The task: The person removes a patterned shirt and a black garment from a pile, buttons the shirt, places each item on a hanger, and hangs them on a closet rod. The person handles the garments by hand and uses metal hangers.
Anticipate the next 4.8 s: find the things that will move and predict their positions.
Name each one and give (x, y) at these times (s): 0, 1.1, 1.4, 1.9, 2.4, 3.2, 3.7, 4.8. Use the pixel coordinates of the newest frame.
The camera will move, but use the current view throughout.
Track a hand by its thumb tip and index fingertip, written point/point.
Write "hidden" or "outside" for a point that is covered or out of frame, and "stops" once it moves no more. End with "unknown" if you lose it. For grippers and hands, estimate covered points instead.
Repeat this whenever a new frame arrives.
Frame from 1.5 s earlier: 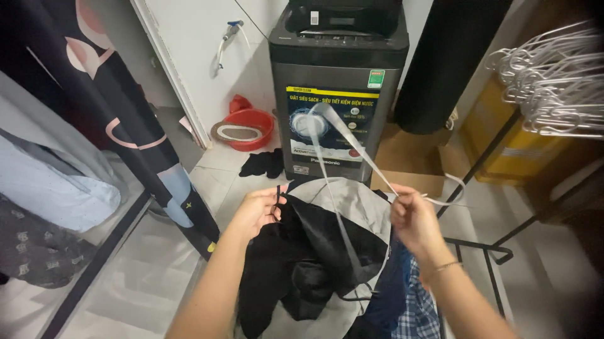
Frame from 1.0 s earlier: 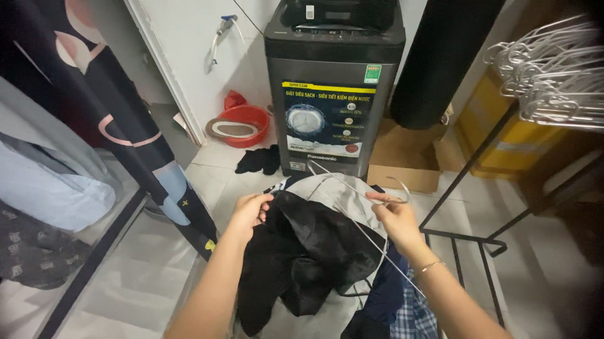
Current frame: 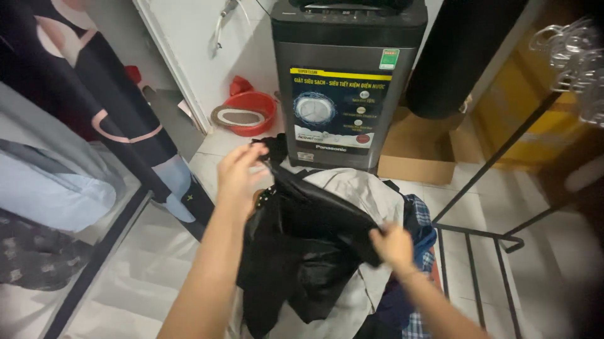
metal wire hanger: hidden (328, 242) (343, 246) (333, 258) (336, 249) (336, 242) (350, 243) (340, 248)
black satin garment: (304, 243) (317, 243) (317, 243) (315, 248) (319, 243) (322, 241) (322, 247) (333, 230)
left hand: (257, 149)/(261, 148) (293, 212)/(296, 216) (306, 224)/(297, 217) (292, 234)/(278, 234) (314, 251)/(309, 215) (316, 216)/(302, 216) (305, 206)/(301, 206) (310, 226)/(299, 225)
right hand: (373, 231)/(381, 226) (332, 264)/(316, 242) (343, 261)/(328, 245) (344, 255)/(343, 248) (376, 189)/(364, 191) (343, 252)/(353, 227) (390, 219)/(388, 218) (360, 259)/(362, 254)

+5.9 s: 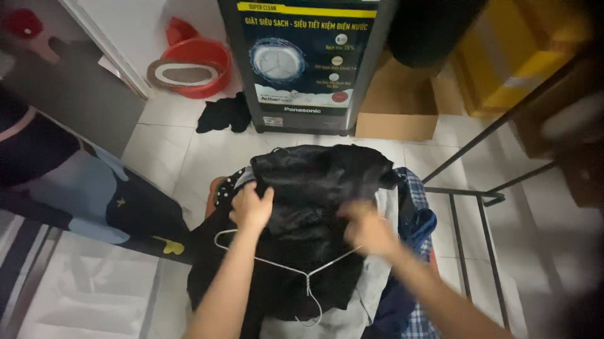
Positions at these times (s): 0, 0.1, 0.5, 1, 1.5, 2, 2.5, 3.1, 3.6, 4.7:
metal wire hanger: (308, 263) (308, 258) (327, 249) (330, 178) (326, 69) hidden hidden hidden hidden outside
black satin garment: (300, 228) (299, 225) (301, 222) (286, 233) (266, 259) (307, 284) outside outside outside outside
left hand: (270, 187)/(253, 181) (263, 200)/(250, 193) (240, 245)/(237, 238) (269, 300)/(252, 288) (215, 172)/(223, 150) (124, 65)/(168, 49) unknown
right hand: (350, 228)/(342, 209) (344, 263)/(330, 234) (350, 258)/(347, 248) (360, 184)/(351, 179) (414, 50)/(390, 39) unknown

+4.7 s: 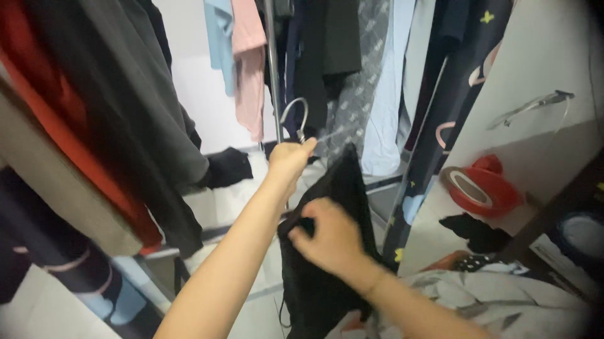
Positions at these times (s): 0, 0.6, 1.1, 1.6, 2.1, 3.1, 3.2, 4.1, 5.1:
metal wire hanger: (307, 160) (311, 167) (311, 172) (322, 169) (298, 180) (332, 202) (332, 202) (320, 182) (339, 171)
black satin garment: (328, 250) (309, 254) (323, 266) (332, 256) (310, 268) (336, 280) (334, 279) (318, 272) (343, 248)
left hand: (315, 139)/(312, 155) (317, 152)/(313, 162) (316, 159)/(318, 165) (331, 153)/(330, 161) (293, 155)/(299, 162) (326, 187)/(309, 207) (329, 190)/(317, 203) (319, 168)/(301, 181) (329, 162)/(326, 169)
right hand: (298, 231)/(310, 219) (307, 230)/(304, 223) (325, 223)/(316, 198) (305, 204)/(305, 201) (345, 219)/(332, 235) (393, 227)/(390, 235) (378, 232)/(378, 237) (384, 213)/(375, 213) (260, 249)/(279, 244)

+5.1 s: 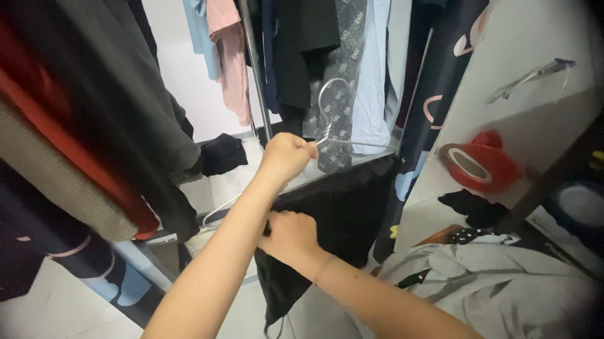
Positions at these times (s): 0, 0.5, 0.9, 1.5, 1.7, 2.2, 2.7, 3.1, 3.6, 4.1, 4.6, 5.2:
metal wire hanger: (325, 155) (292, 147) (267, 148) (237, 147) (244, 137) (265, 124) (237, 132) (261, 140) (304, 153) (318, 143) (344, 122) (352, 130)
black satin garment: (330, 231) (317, 227) (296, 237) (307, 237) (302, 233) (275, 215) (284, 210) (283, 236) (309, 244) (334, 234) (329, 222) (334, 219)
left hand: (314, 147)/(312, 154) (280, 132)/(277, 140) (263, 134)/(240, 147) (232, 133)/(204, 151) (236, 116)/(211, 140) (269, 102)/(245, 125) (232, 106)/(217, 133) (259, 120)/(239, 142) (262, 147)/(253, 131) (235, 177)/(233, 190) (284, 166)/(280, 168) (297, 212)/(299, 211)
right hand: (248, 235)/(268, 230) (279, 289)/(293, 282) (395, 180)/(386, 172) (368, 190)/(360, 185) (366, 197)/(362, 192) (357, 174)/(363, 166) (346, 188)/(355, 190) (372, 175)/(380, 172) (319, 147)/(322, 152) (337, 135)/(333, 137) (357, 110)/(352, 121) (358, 108)/(351, 109)

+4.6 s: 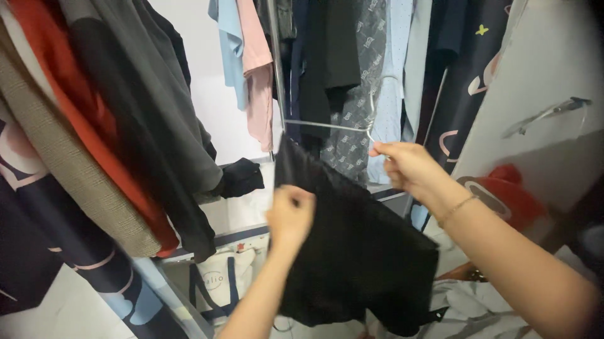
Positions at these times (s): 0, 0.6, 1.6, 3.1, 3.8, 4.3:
metal wire hanger: (364, 155) (372, 163) (325, 172) (346, 183) (366, 197) (336, 184)
black satin garment: (349, 250) (354, 246) (322, 266) (322, 267) (346, 280) (319, 273)
left hand: (307, 194)/(303, 195) (317, 238)/(318, 237) (288, 178)/(267, 193) (309, 185)/(287, 197) (330, 197)/(306, 209) (299, 185)/(273, 197)
right hand: (377, 145)/(372, 155) (378, 143)/(371, 143) (415, 207)/(414, 206) (284, 237)/(284, 218) (277, 234)/(273, 216) (339, 234)/(345, 209)

